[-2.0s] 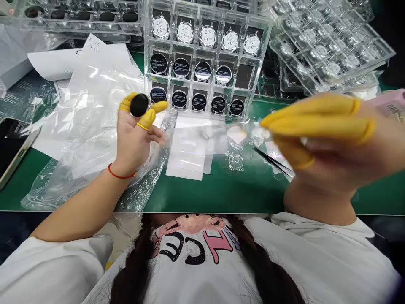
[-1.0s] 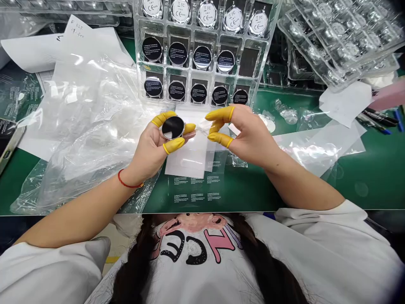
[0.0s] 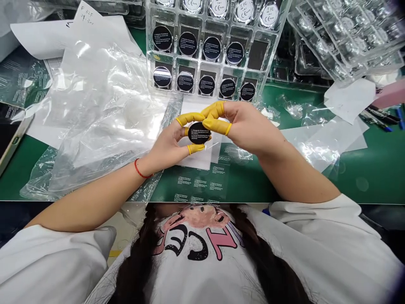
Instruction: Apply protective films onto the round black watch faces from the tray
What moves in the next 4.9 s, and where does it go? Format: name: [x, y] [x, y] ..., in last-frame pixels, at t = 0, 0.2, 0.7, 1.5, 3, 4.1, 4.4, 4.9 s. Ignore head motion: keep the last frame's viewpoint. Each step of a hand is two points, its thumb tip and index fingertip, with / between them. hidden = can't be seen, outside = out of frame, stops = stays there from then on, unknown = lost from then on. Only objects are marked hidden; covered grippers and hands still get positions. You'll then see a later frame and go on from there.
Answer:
round black watch face: [199, 133] [199, 134] [199, 133] [199, 134] [195, 124] [197, 130] stops
small white and yellow scraper card: hidden hidden hidden hidden [246, 121] [199, 139] [196, 139] [198, 120]
round clear printed protective film: [200, 133] [199, 134] [199, 133] [199, 134] [195, 124] [197, 130] stops
left hand: [208, 151]/[201, 120] [207, 151]/[201, 120] [208, 150]/[201, 120] [207, 150]/[201, 120] [203, 140]/[196, 112] [204, 145]/[200, 119] [203, 145]/[199, 119] [207, 144]/[200, 120]
right hand: [196, 124]/[204, 128] [197, 125]/[203, 129] [196, 124]/[204, 127] [196, 124]/[204, 126] [240, 126]/[249, 118] [206, 140]/[202, 141] [204, 138]/[200, 141] [207, 124]/[201, 124]

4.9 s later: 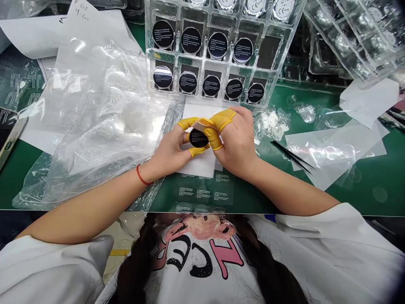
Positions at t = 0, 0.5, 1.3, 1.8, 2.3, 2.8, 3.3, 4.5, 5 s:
round black watch face: [199, 137] [202, 138] [200, 134] [201, 142] [201, 150] [201, 149] [202, 149] [204, 144] [204, 151]
small white and yellow scraper card: [201, 126] [199, 130] [250, 109] [230, 131] [211, 155] [212, 146] [218, 135] [258, 126] [258, 126]
round clear printed protective film: [198, 138] [202, 138] [200, 134] [201, 142] [201, 150] [200, 150] [202, 149] [204, 144] [204, 151]
left hand: [211, 151]/[204, 124] [213, 153]/[207, 129] [210, 151]/[203, 126] [209, 154]/[201, 129] [202, 160]/[203, 139] [206, 161]/[202, 135] [207, 161]/[204, 135] [212, 161]/[206, 132] [211, 164]/[203, 136]
right hand: [211, 130]/[205, 129] [212, 131]/[204, 126] [249, 111]/[247, 104] [226, 134]/[229, 134] [213, 156]/[213, 155] [215, 149]/[213, 148] [220, 141]/[217, 139] [209, 146]/[206, 141] [208, 147]/[209, 144]

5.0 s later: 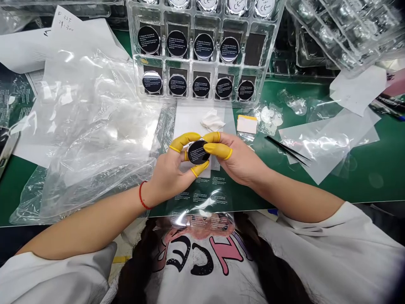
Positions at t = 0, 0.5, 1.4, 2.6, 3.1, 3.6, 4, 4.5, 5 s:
round black watch face: [199, 152] [200, 150] [256, 45] [254, 51] stops
round black watch face: [265, 8] [265, 8] [265, 8] [200, 140] [195, 142] [198, 144] [193, 141] stops
crumpled white wipe: [212, 121] [212, 121] [212, 121] [212, 121] [212, 121] [212, 121] [190, 148] [190, 153] [203, 127]
round clear printed protective film: [199, 152] [200, 150] [256, 45] [254, 51] stops
left hand: [206, 165]/[196, 137] [207, 164]/[198, 136] [200, 141]/[196, 132] [209, 153]/[197, 119] [207, 157]/[200, 133] [209, 158]/[200, 134] [206, 161]/[198, 133] [209, 161]/[198, 132] [208, 152]/[195, 128]
right hand: [199, 149]/[202, 145] [208, 128]/[205, 145] [263, 28]/[264, 20] [201, 133]/[201, 129] [248, 107]/[243, 105] [209, 121]/[200, 120] [197, 153]/[187, 150] [201, 151]/[188, 153] [211, 129]/[199, 127]

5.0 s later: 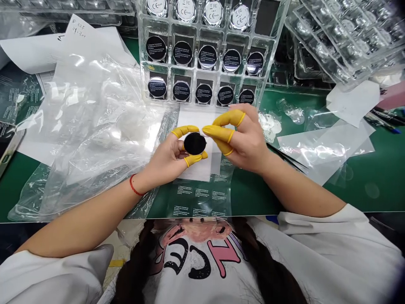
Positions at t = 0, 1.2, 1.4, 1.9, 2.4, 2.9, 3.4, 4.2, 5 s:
round black watch face: [195, 144] [170, 122] [167, 119] [171, 123] [170, 122] [201, 144] [202, 146] [201, 144] [196, 139]
small white and yellow scraper card: [249, 130] [249, 130] [249, 130] [249, 130] [249, 130] hidden hidden hidden [197, 141]
crumpled white wipe: [205, 133] [214, 123] stops
clear sheet of printed films: [201, 187] [202, 175] [199, 174] [202, 171] [198, 173] [204, 190] stops
round clear printed protective film: hidden hidden hidden hidden [222, 135] [206, 144] [203, 148] [201, 146] [196, 140]
left hand: [209, 156]/[197, 133] [190, 131]/[169, 110] [186, 129]/[170, 113] [182, 131]/[179, 128] [187, 131]/[180, 124] [211, 162]/[204, 133] [212, 164]/[204, 134] [212, 161]/[202, 132] [206, 154]/[198, 129]
right hand: [213, 134]/[201, 132] [225, 133]/[220, 122] [225, 135]/[219, 123] [226, 130]/[225, 123] [228, 131]/[232, 131] [207, 135]/[211, 139] [206, 140]/[209, 143] [212, 131]/[215, 129] [201, 140]/[197, 140]

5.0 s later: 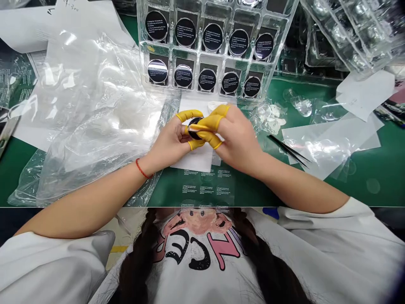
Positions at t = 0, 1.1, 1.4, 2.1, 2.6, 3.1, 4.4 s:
round black watch face: [197, 128] [197, 127] [196, 126] outside [199, 129] [191, 128] [196, 131]
small white and yellow scraper card: [199, 128] [196, 144] [247, 123] [252, 124] stops
round clear printed protective film: [197, 128] [197, 127] [196, 126] outside [199, 129] [191, 128] [196, 131]
left hand: [208, 143]/[200, 117] [204, 146]/[200, 118] [206, 141]/[198, 116] [205, 135]/[196, 113] [209, 146]/[202, 110] [205, 143]/[191, 112] [209, 144]/[197, 114]
right hand: [203, 128]/[198, 128] [207, 141]/[198, 141] [250, 118]/[248, 110] outside [198, 124]/[196, 105] [193, 138]/[191, 131] [194, 116]/[196, 129]

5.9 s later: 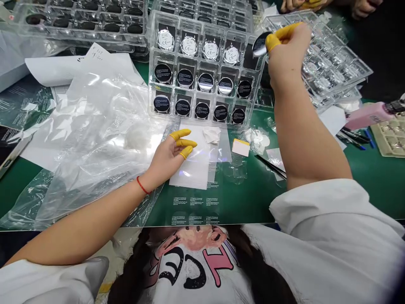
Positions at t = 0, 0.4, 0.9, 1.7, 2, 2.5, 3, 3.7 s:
round black watch face: [261, 45] [257, 50] [250, 62] stops
round black watch face: [231, 55] [231, 55] [192, 147] [194, 151] [194, 150] [192, 153] [192, 155] [193, 151]
crumpled white wipe: [211, 135] [211, 135] [211, 135] [211, 135] [211, 136] [187, 145] [186, 146] [207, 137]
round clear printed protective film: [261, 45] [257, 50] [250, 62] stops
left hand: [193, 148]/[189, 133] [195, 150]/[193, 138] [190, 142]/[195, 135] [203, 164]/[198, 138] [201, 164]/[194, 140] [204, 165]/[194, 143] [204, 164]/[196, 143] [205, 162]/[194, 140]
right hand: [268, 38]/[262, 33] [227, 60]/[232, 38] [199, 143]/[196, 141] [254, 125]/[250, 120] [216, 133]/[213, 129] [193, 152]/[183, 149] [196, 153]/[183, 151] [214, 140]/[204, 139]

